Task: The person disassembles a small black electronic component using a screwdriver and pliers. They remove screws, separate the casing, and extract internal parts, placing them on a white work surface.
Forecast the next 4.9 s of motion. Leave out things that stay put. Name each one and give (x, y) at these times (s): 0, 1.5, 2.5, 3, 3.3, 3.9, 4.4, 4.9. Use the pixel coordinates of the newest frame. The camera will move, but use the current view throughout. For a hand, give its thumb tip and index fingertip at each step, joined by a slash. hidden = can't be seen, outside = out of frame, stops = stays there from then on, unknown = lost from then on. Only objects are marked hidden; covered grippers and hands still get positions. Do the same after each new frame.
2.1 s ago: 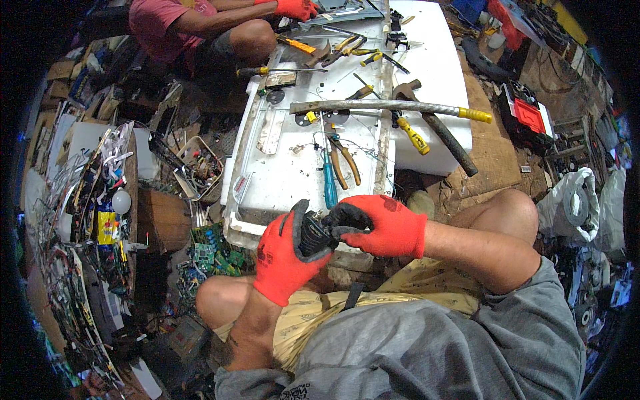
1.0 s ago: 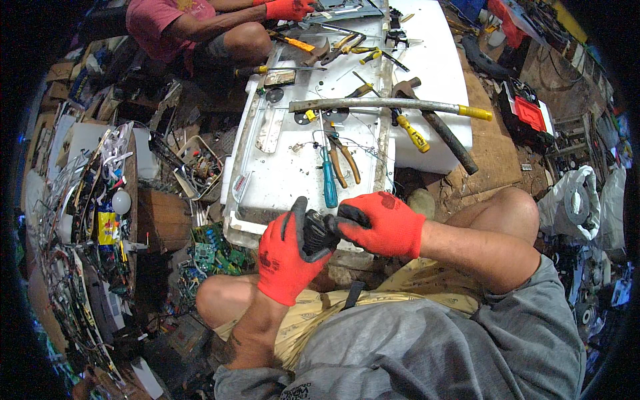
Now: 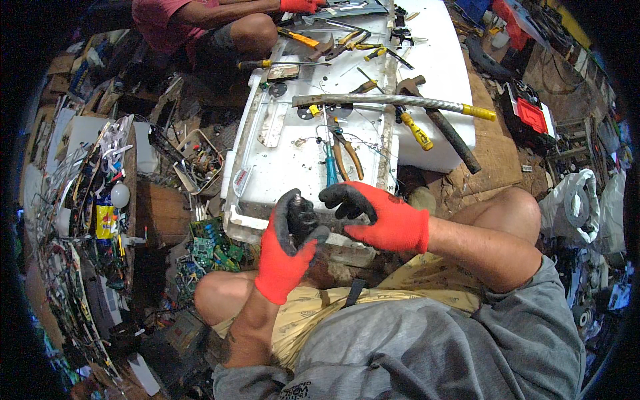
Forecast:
small black electronic component with label: (302, 220) (295, 225) (322, 202) (318, 218) (307, 235) (295, 235) (269, 215) (271, 215)
pliers with worn yellow-orange handles: (344, 149) (344, 140) (354, 170) (329, 191) (312, 206) (327, 192) (326, 213) (326, 218)
left hand: (320, 233)/(297, 194) (301, 217)/(303, 196) (331, 191)/(326, 176) (323, 212)/(314, 188) (313, 227)/(315, 209) (301, 230)/(306, 208) (288, 221)/(262, 192) (287, 223)/(249, 193)
right hand: (343, 232)/(329, 198) (346, 165)/(352, 136) (360, 183)/(347, 164) (349, 230)/(331, 186) (346, 259)/(327, 207) (350, 215)/(339, 199) (367, 255)/(341, 211) (371, 263)/(340, 216)

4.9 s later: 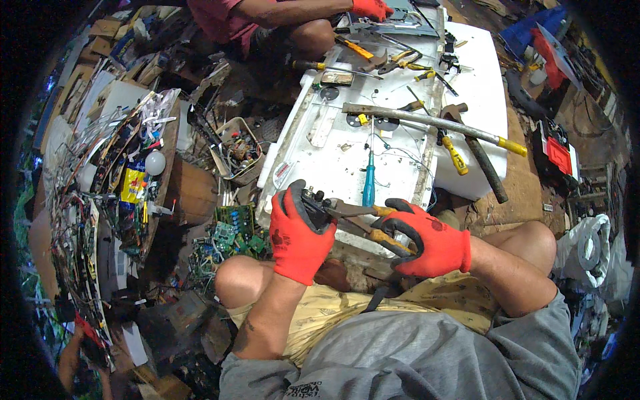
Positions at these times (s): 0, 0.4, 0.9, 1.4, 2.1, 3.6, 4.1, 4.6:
small black electronic component with label: (314, 209) (320, 213) (318, 211) (317, 218) (306, 211) (322, 223) (325, 224) (327, 226)
left hand: (326, 220)/(297, 185) (328, 223)/(302, 189) (325, 222)/(300, 187) (328, 230)/(321, 199) (327, 220)/(302, 186) (329, 231)/(319, 195) (329, 231)/(322, 197) (329, 239)/(316, 202)
right hand: (400, 270)/(380, 221) (396, 271)/(382, 232) (391, 274)/(380, 234) (391, 268)/(378, 234) (396, 266)/(380, 230) (405, 272)/(386, 238) (408, 275)/(387, 237) (399, 277)/(384, 243)

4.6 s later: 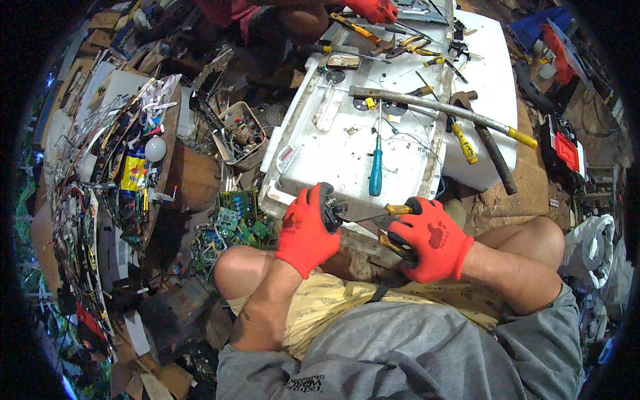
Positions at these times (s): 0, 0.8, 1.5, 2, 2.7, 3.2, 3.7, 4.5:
small black electronic component with label: (332, 212) (338, 217) (314, 211) (312, 215) (303, 208) (302, 208) (309, 227) (320, 234)
pliers with worn yellow-orange handles: (376, 219) (369, 204) (377, 200) (378, 217) (383, 202) (383, 200) (386, 195) (404, 163)
left hand: (334, 226)/(321, 188) (344, 237)/(344, 206) (328, 224)/(329, 177) (326, 210)/(320, 180) (322, 207)/(308, 182) (326, 206)/(309, 182) (294, 190)/(302, 175) (313, 195)/(320, 186)
right hand: (406, 267)/(391, 232) (401, 248)/(387, 218) (421, 239)/(395, 219) (428, 249)/(392, 228) (408, 238)/(392, 219) (403, 235)/(393, 215) (400, 230)/(396, 217) (393, 199)/(403, 167)

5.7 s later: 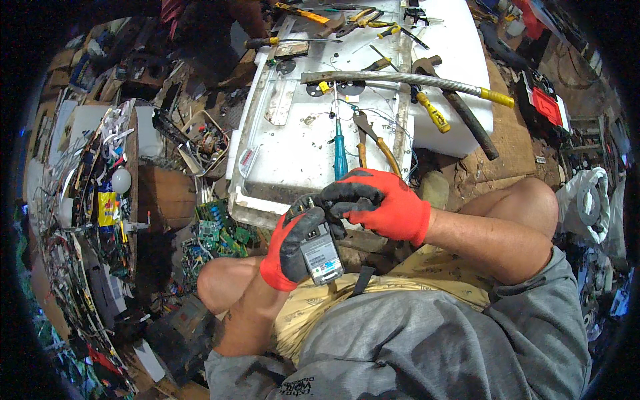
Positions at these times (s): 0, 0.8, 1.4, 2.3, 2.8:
small black electronic component with label: (318, 250) (318, 251) (304, 246) (304, 230) (298, 229)
left hand: (317, 209)/(333, 207) (311, 204)/(330, 208) (283, 198)/(306, 201) (284, 189)/(297, 174) (267, 186)/(298, 175)
right hand: (346, 221)/(331, 197) (350, 217)/(340, 194) (339, 206)/(340, 196) (367, 179)/(361, 164) (382, 154)/(351, 151)

